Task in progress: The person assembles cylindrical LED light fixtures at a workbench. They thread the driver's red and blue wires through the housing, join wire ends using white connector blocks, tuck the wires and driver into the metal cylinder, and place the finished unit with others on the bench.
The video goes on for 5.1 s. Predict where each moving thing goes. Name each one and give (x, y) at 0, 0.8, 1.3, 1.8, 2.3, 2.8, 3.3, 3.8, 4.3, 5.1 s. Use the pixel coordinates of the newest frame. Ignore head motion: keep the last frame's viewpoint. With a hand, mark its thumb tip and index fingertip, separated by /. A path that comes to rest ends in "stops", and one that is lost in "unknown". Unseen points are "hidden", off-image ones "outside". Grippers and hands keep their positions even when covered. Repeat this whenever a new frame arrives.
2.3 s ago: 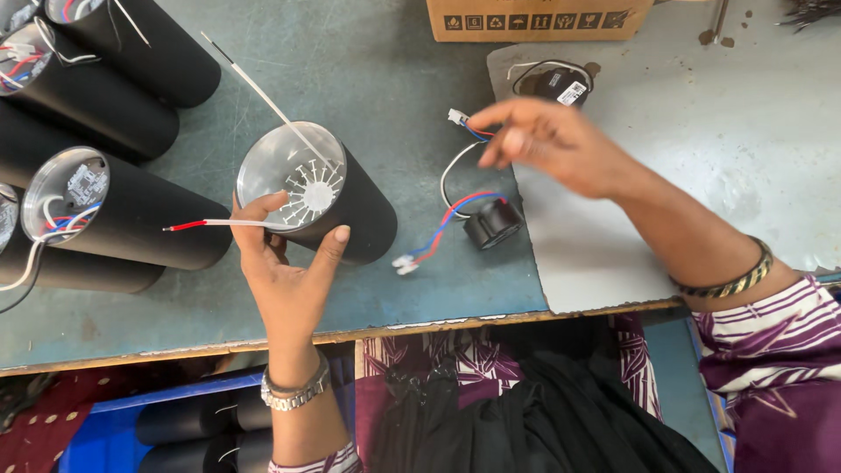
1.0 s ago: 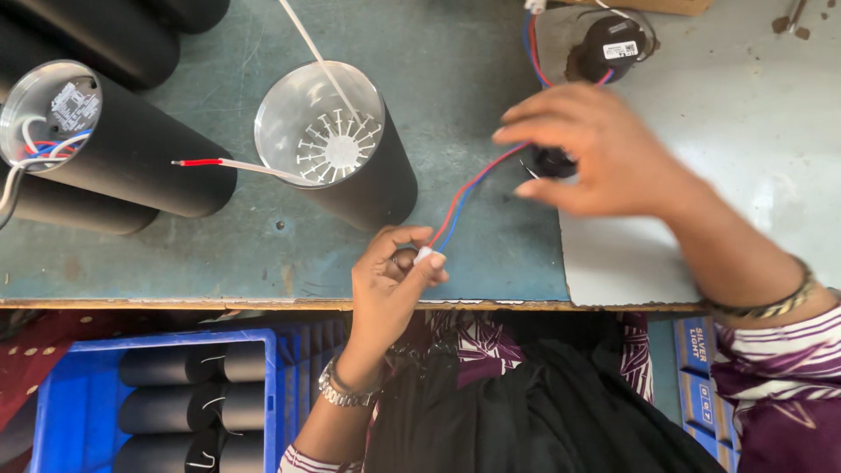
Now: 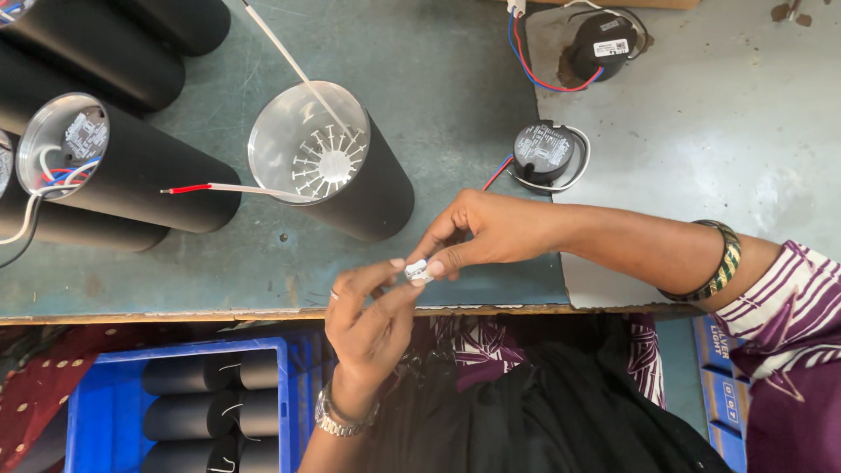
black cylindrical light housing: (331, 160) (331, 160) (331, 160) (331, 160) (331, 160) (331, 160) (331, 160) (331, 160) (331, 160) (344, 205)
round black LED driver with wires and white connector: (541, 152) (563, 192) (592, 217) (611, 235) (603, 223) (591, 220) (591, 216) (602, 215) (593, 224) (588, 233)
left hand: (412, 284)/(416, 279) (412, 265)/(403, 247) (553, 183)/(541, 132) (576, 196)/(585, 163) (583, 230)/(569, 174) (249, 167)/(245, 140) (388, 165)/(381, 164) (405, 193)/(397, 194) (411, 205)/(402, 199) (337, 218)/(282, 181)
right hand: (430, 275)/(408, 270) (491, 172)/(464, 154) (473, 188)/(458, 167) (448, 197)/(432, 179) (465, 172)/(451, 162) (480, 162)/(464, 154) (472, 155)/(453, 131) (462, 181)/(441, 154) (465, 186)/(442, 145) (441, 216)/(422, 197)

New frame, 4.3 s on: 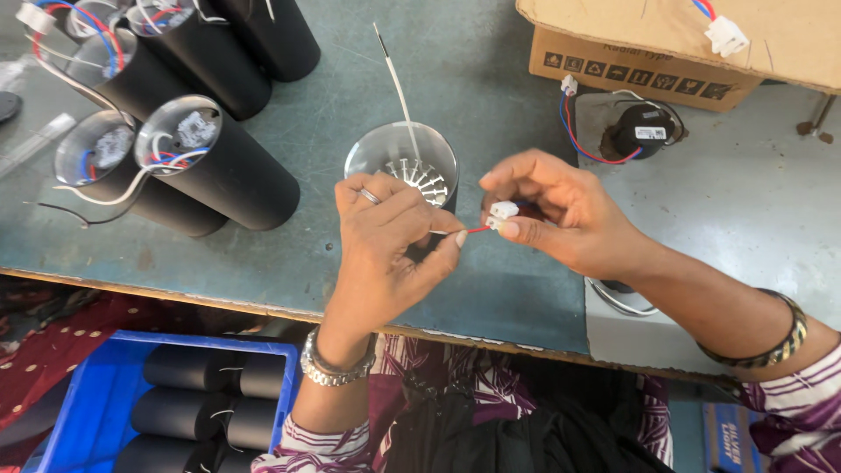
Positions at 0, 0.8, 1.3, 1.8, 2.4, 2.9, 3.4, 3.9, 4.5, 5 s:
black cylindrical light housing: (407, 176) (384, 230) (448, 268) (478, 265) (478, 265) (478, 265) (478, 265) (478, 265) (478, 265) (484, 270)
round black LED driver with wires and white connector: (620, 284) (618, 287) (618, 284) (619, 282) (617, 259) (621, 263) (619, 271) (601, 259) (634, 237) (562, 251)
left hand: (459, 237)/(453, 230) (377, 241)/(334, 200) (390, 308)/(389, 245) (435, 201)/(444, 204) (472, 196)/(472, 198) (476, 205)/(480, 205) (482, 210)/(483, 209) (474, 200)/(473, 183) (486, 247)/(493, 181) (485, 294)/(505, 199)
right hand: (506, 230)/(491, 191) (487, 250)/(471, 231) unknown

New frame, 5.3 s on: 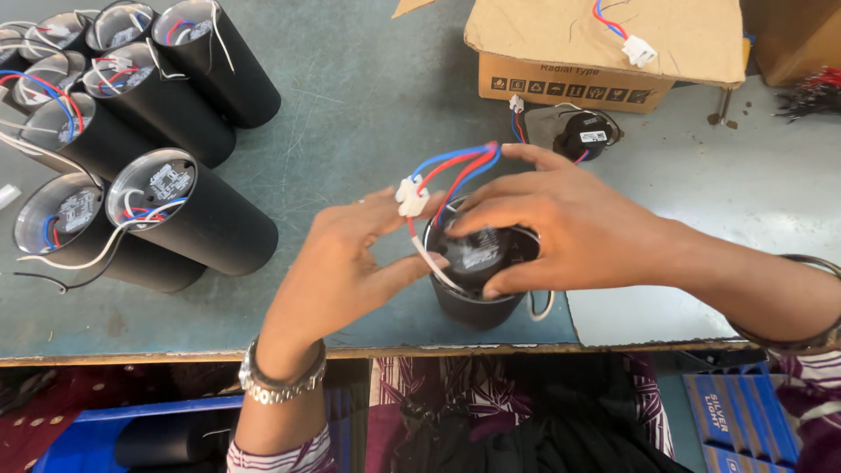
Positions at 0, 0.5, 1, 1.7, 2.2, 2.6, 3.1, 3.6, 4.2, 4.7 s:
black cylindrical light housing: (478, 269) (485, 258) (485, 258) (485, 258) (485, 258) (485, 258) (485, 258) (492, 248) stops
round black LED driver with wires and white connector: (476, 250) (495, 267) (504, 262) (504, 262) (504, 262) (504, 262) (504, 262) (504, 262) (506, 258) (515, 266)
left hand: (433, 263)/(431, 205) (490, 239)/(458, 152) (412, 229)/(407, 165) (541, 276)/(420, 171) (496, 211)/(468, 158) (480, 215)/(483, 185) (463, 251)/(462, 229) (474, 252)/(446, 253) (529, 289)/(452, 254) (524, 340)/(449, 261)
right hand: (492, 298)/(457, 238) (515, 272)/(532, 257) (514, 231)/(506, 130) (472, 223)/(452, 204) (488, 254)/(472, 233) (509, 219)/(492, 204) (526, 248)/(498, 203) (534, 254)/(514, 233) (537, 209)/(530, 204) (536, 300)/(544, 210)

